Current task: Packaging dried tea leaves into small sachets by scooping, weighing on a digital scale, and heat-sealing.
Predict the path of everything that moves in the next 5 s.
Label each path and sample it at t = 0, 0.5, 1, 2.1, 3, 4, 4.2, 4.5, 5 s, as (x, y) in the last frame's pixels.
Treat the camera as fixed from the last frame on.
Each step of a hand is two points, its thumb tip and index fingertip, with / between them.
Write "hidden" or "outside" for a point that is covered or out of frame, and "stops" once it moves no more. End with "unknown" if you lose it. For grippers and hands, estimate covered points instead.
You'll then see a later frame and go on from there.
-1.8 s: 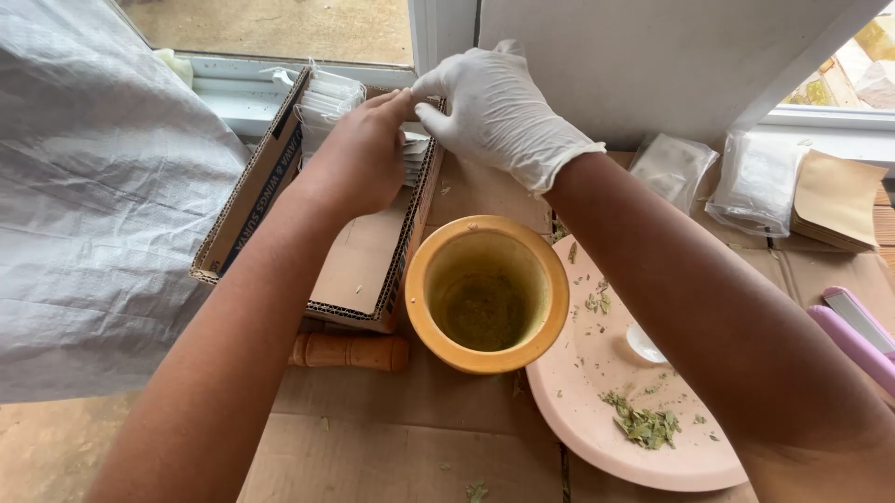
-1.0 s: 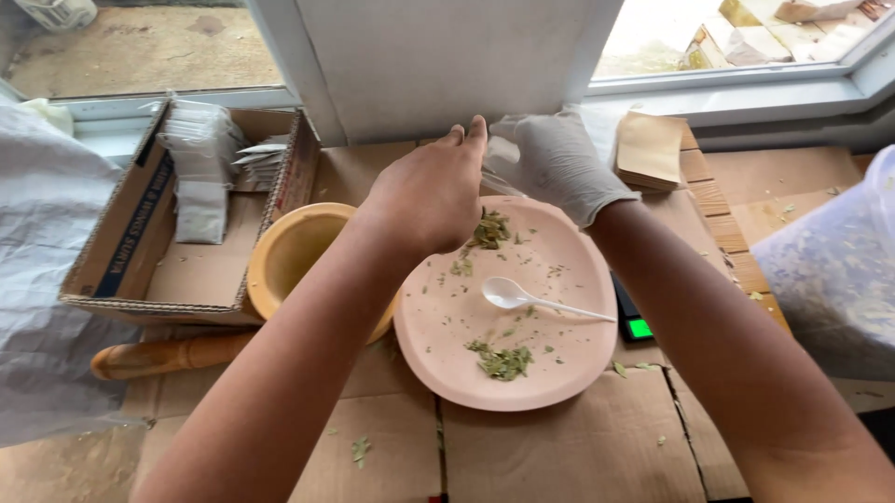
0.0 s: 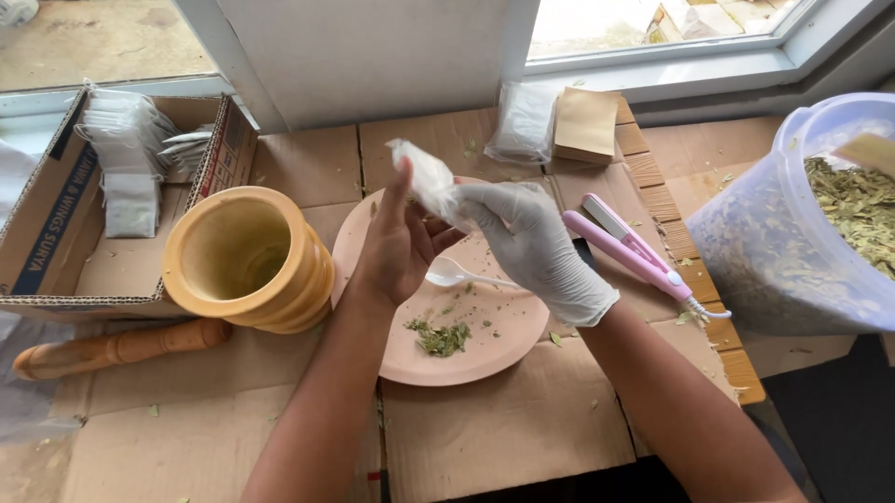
clear plastic pack of empty tea bags: (431, 182) (405, 179) (391, 180) (402, 185) (411, 184) (401, 198) (407, 203) (415, 213) (417, 197)
white tea bag sachet: hidden hidden hidden hidden hidden (523, 159) (494, 186) (483, 202) (450, 199)
left hand: (404, 165)/(437, 166) (387, 169)/(392, 156) (383, 169)/(379, 155) (387, 176)/(377, 157) (424, 189)/(394, 153) (359, 175)/(392, 165) (368, 172)/(421, 164) (382, 169)/(430, 159) (375, 180)/(413, 163)
right hand: (461, 202)/(448, 198) (467, 221)/(454, 213) (456, 230)/(444, 207) (455, 224)/(459, 216) (458, 221)/(450, 201) (554, 148)/(557, 138) (511, 171)/(513, 158) (500, 184)/(492, 174) (458, 220)/(466, 160)

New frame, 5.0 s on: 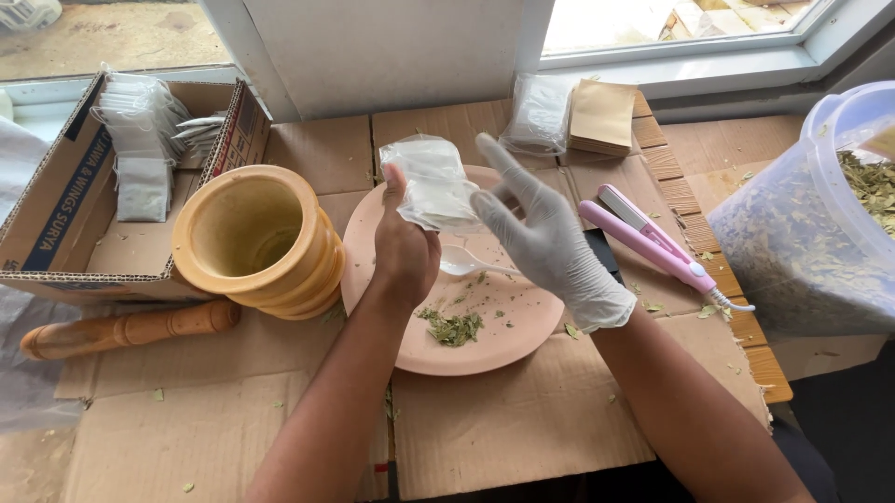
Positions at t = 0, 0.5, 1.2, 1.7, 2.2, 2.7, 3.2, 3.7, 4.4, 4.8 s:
clear plastic pack of empty tea bags: (429, 179) (466, 145) (463, 129) stops
white tea bag sachet: (463, 183) (431, 180) (437, 164) (428, 198) (413, 252) (419, 259) (460, 269) (433, 298) (409, 278) (405, 264)
white plastic spoon: (484, 265) (484, 265) (484, 265) (484, 265) (486, 253) (493, 263) (493, 278) (470, 309) (512, 285) (477, 295)
left hand: (389, 159)/(425, 146) (430, 199)/(390, 139) (441, 177)/(435, 173) (427, 203)/(414, 193) (415, 260)/(407, 264) (419, 266)/(415, 269) (465, 307)/(464, 262) (447, 326)/(451, 251) (433, 308)/(421, 248) (430, 297)/(408, 238)
right hand: (472, 199)/(481, 140) (491, 184)/(490, 145) (492, 160)/(474, 115) (520, 273)/(509, 243) (533, 255)/(525, 244) (549, 253)/(525, 236) (538, 267)/(512, 251) (514, 281)/(489, 289) (567, 262)/(554, 261) (525, 279)/(510, 276)

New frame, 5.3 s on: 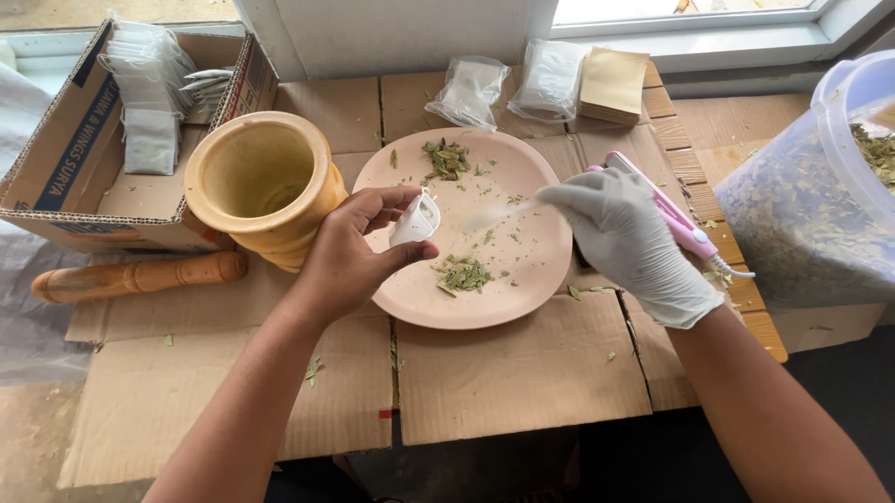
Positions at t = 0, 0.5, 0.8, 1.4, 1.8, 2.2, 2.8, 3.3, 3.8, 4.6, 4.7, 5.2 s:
white tea bag sachet: (415, 222) (420, 223) (417, 222) (444, 263) (451, 268) (439, 251) (426, 238) (432, 253) (441, 257) (450, 249) (455, 255) (452, 238)
white plastic spoon: (506, 211) (519, 201) (526, 197) (541, 252) (503, 285) (510, 269) (526, 234) (513, 244) (506, 249) (513, 231) (510, 242) (497, 238)
left hand: (438, 253)/(417, 195) (441, 252)/(421, 195) (437, 250)/(418, 196) (462, 275)/(445, 247) (470, 269)/(455, 252) (457, 251)/(447, 227) (449, 264)/(434, 210) (448, 279)/(449, 218) (453, 284)/(457, 220) (460, 277)/(451, 212) (460, 277)/(455, 217) (448, 275)/(454, 209)
right hand: (556, 205)/(537, 203) (557, 212)/(543, 194) (566, 213)/(549, 194) (582, 274)/(568, 267) (541, 310)/(524, 296) (553, 270)/(544, 259) (561, 236)/(555, 225) (558, 237)/(546, 229) (559, 247)/(546, 206) (537, 230)/(554, 187) (530, 235)/(550, 205) (522, 239)/(525, 228)

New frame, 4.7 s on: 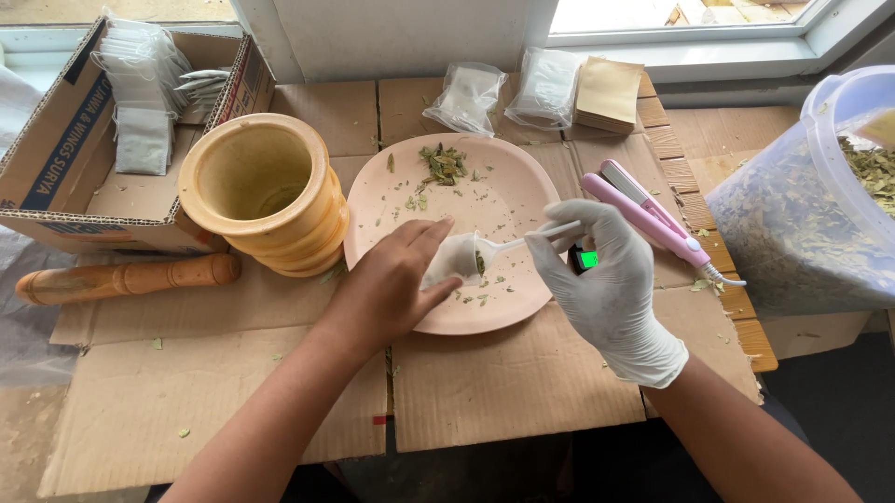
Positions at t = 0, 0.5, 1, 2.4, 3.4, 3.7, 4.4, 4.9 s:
white tea bag sachet: (452, 258) (448, 241) (440, 244) (439, 238) (437, 236) (435, 231) (435, 234) (428, 228)
white plastic spoon: (506, 246) (494, 243) (494, 236) (480, 263) stops
brown paper pouch: (610, 91) (610, 91) (610, 91) (610, 91) (611, 94) (607, 57) (606, 83) (606, 91)
left hand: (457, 281)/(451, 220) (444, 279)/(451, 212) (453, 268)/(443, 209) (461, 270)/(445, 213) (452, 259)/(445, 214) (449, 257)/(442, 210) (455, 269)/(436, 216) (448, 256)/(427, 204)
right hand: (527, 240)/(546, 210) (519, 244)/(522, 233) (530, 246)/(535, 237) (546, 242)/(546, 213) (651, 97)/(640, 78) (658, 55)/(642, 75) (590, 97)/(590, 104) (549, 120)/(540, 112)

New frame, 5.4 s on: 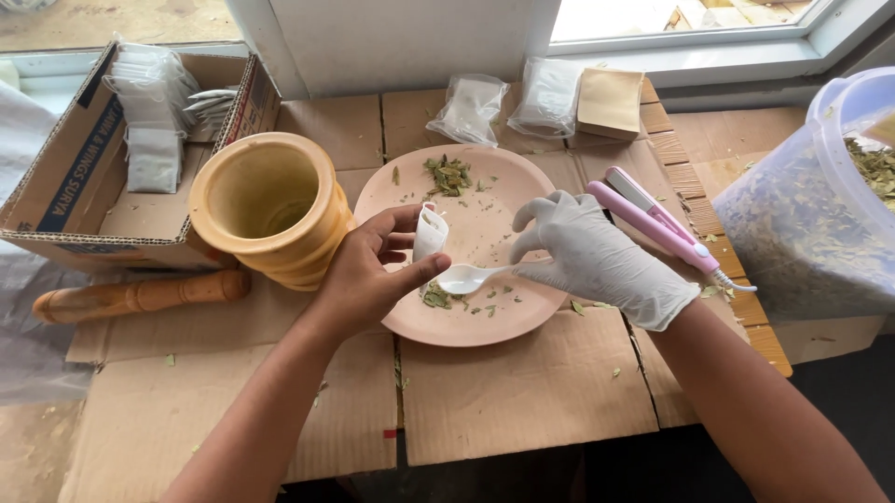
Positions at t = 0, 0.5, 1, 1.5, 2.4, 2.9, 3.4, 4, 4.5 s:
white plastic spoon: (489, 272) (460, 253) (510, 282) (485, 268) (507, 239) (460, 269) (491, 268) (490, 277) (470, 244)
right hand: (515, 278)/(518, 272) (488, 255)/(468, 250) (546, 274)/(532, 281) (522, 271)/(502, 264) (538, 242)/(522, 240) (497, 260)/(472, 262) (526, 261)/(508, 263) (520, 274)/(505, 278) (507, 249)/(482, 239)

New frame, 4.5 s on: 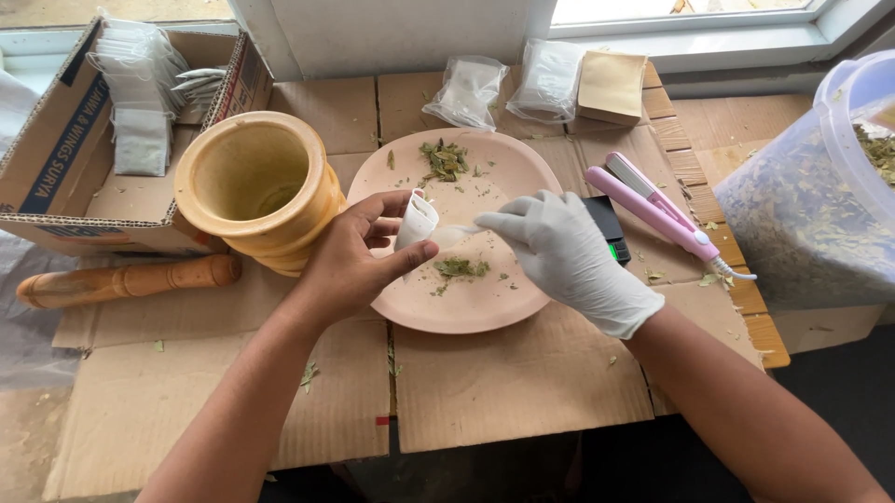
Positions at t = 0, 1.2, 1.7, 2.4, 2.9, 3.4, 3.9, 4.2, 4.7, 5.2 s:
white tea bag sachet: (417, 222) (433, 255) (441, 260) (424, 237) (433, 251) (438, 235) (439, 232) (429, 227) (403, 213) (405, 207)
white plastic spoon: (467, 229) (533, 247) (481, 279) (519, 232) (511, 231) (484, 227) (489, 224) (486, 221) (511, 263) (461, 232)
left hand: (442, 253)/(424, 199) (449, 265)/(439, 235) (455, 266)/(447, 238) (438, 269)/(435, 208) (453, 274)/(447, 218) (460, 256)/(440, 197) (447, 238)/(432, 189) (435, 236)/(420, 184) (424, 229)/(398, 173) (436, 233)/(400, 177)
right hand: (506, 235)/(479, 225) (567, 263)/(539, 242) (527, 302)/(492, 269) (564, 237)/(539, 228) (561, 229)/(529, 227) (529, 239)/(505, 224) (532, 235)/(512, 218) (532, 228)/(520, 211) (543, 264)/(529, 260) (502, 237)/(478, 230)

